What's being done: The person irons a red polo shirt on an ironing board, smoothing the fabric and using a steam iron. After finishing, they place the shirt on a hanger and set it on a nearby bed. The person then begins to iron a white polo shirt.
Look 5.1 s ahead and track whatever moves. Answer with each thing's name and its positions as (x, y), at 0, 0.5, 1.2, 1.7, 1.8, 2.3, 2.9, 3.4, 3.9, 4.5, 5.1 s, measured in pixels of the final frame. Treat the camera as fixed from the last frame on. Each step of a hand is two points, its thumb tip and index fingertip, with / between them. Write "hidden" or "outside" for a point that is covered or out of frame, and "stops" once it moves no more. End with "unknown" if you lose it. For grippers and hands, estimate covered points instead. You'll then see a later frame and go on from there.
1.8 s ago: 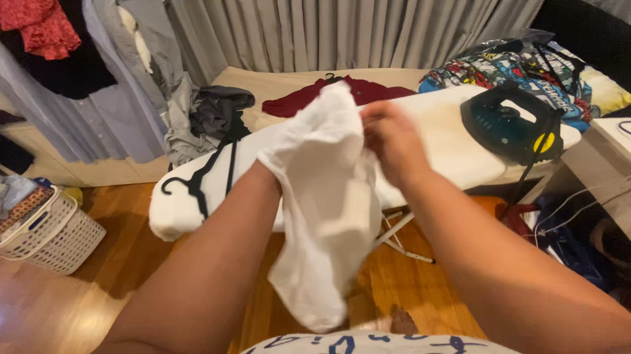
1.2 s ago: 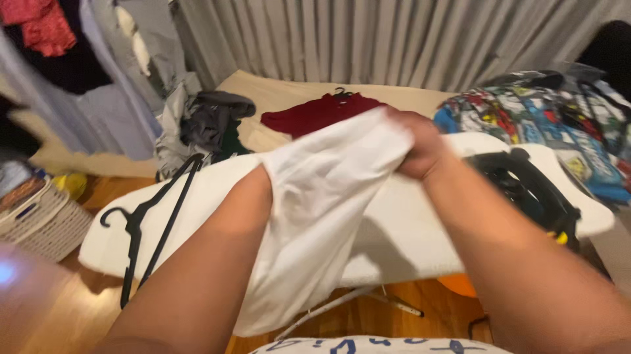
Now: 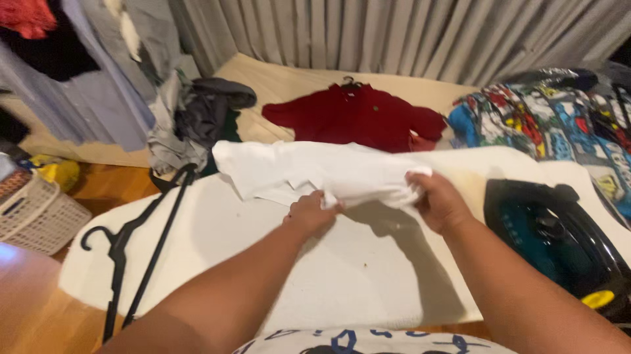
white garment: (325, 173) (342, 158) (327, 149) (317, 203) (317, 200) (297, 173) (296, 170) (314, 198) (312, 203) (318, 205) (309, 204)
left hand: (343, 212)/(324, 197) (275, 131)/(287, 140) (257, 139)/(267, 151) (274, 224)/(265, 217) (274, 203)/(269, 190) (368, 201)/(375, 197) (374, 178)/(384, 170) (374, 258)/(368, 255) (260, 246)/(266, 234) (370, 263)/(365, 260) (422, 239)/(408, 235)
right hand: (412, 173)/(408, 170) (445, 156)/(444, 153) (401, 120)/(402, 117) (388, 238)/(400, 239) (384, 239)/(393, 239) (379, 244)/(381, 237) (396, 236)/(411, 220) (403, 220)/(401, 222) (378, 193)/(385, 192) (391, 195)/(399, 196) (426, 209)/(424, 195)

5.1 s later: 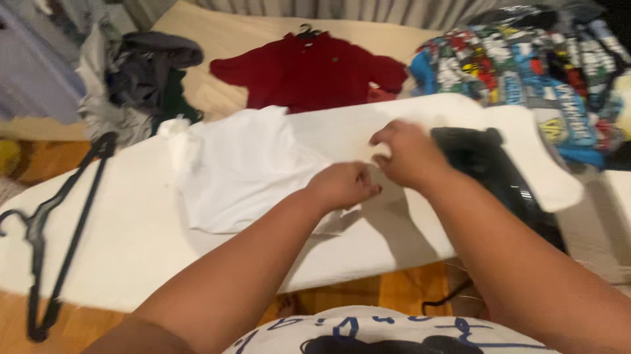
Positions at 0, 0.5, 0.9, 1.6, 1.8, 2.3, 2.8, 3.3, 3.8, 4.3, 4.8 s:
white garment: (251, 172) (251, 172) (251, 172) (251, 172) (251, 172) (251, 172) (267, 161) (257, 149) (244, 166) (249, 167) (239, 142)
dark teal steam iron: (493, 175) (463, 174) (441, 164) (442, 165) (444, 168) (450, 164) (433, 181) (338, 215) (329, 231) (328, 240) (297, 230)
left hand: (375, 192)/(362, 190) (417, 152)/(416, 149) (382, 156)/(379, 155) (380, 169)/(379, 166) (382, 170)/(381, 167) (392, 173)/(390, 168) (244, 197)/(211, 199) (223, 199)/(224, 186) (211, 214)/(195, 202) (207, 206)/(203, 204) (261, 149)/(266, 143)
right hand: (378, 161)/(376, 146) (446, 137)/(458, 150) (423, 123)/(438, 137) (429, 128)/(456, 141) (428, 126)/(454, 139) (429, 126)/(452, 133) (397, 141)/(404, 149) (313, 184)/(326, 188) (316, 205)/(328, 199) (314, 208)/(329, 205) (281, 200)/(300, 196)

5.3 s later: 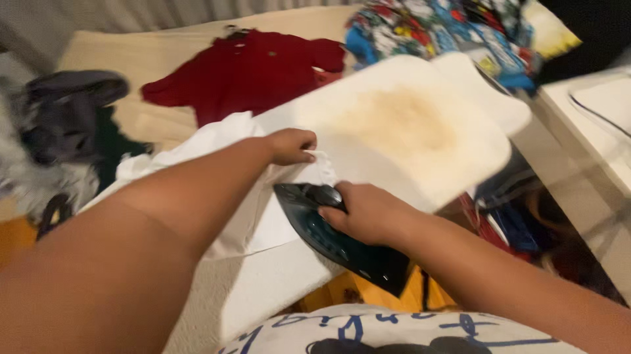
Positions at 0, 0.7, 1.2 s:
white garment: (251, 202) (271, 191) (268, 187)
dark teal steam iron: (340, 234) (343, 237) (330, 250)
left hand: (313, 162)/(310, 151) (303, 137)/(314, 126) (284, 120)/(281, 118)
right hand: (325, 215)/(339, 200) (333, 200)/(354, 213) (319, 214)/(337, 225)

